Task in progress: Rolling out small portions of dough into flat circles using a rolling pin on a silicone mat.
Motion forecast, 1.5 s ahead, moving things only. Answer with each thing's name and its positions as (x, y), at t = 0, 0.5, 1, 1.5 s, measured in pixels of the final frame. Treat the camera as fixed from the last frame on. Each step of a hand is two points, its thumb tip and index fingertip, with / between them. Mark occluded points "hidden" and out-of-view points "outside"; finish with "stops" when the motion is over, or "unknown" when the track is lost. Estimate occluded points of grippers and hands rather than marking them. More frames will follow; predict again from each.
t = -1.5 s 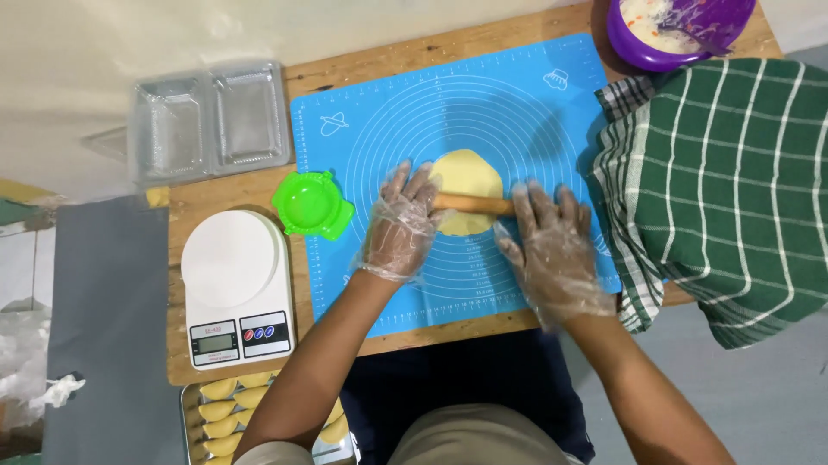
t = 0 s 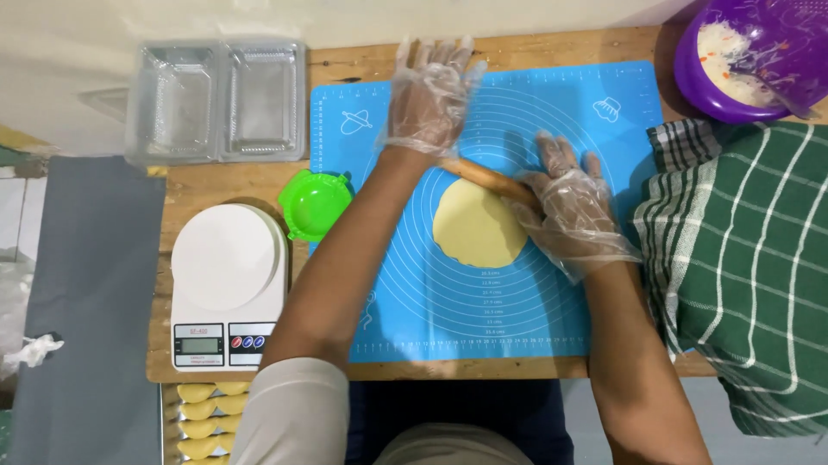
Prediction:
wooden rolling pin: (492, 181) (568, 139) (579, 149) (579, 149)
green plastic dumpling mold: (317, 205) (317, 205) (328, 208) (367, 218)
left hand: (483, 68)/(468, 37) (380, 204)/(337, 157) (372, 220)/(334, 169) (408, 250)/(376, 189)
right hand: (513, 202)/(520, 183) (610, 144)/(628, 100) (497, 184)/(517, 168) (501, 186)/(510, 181)

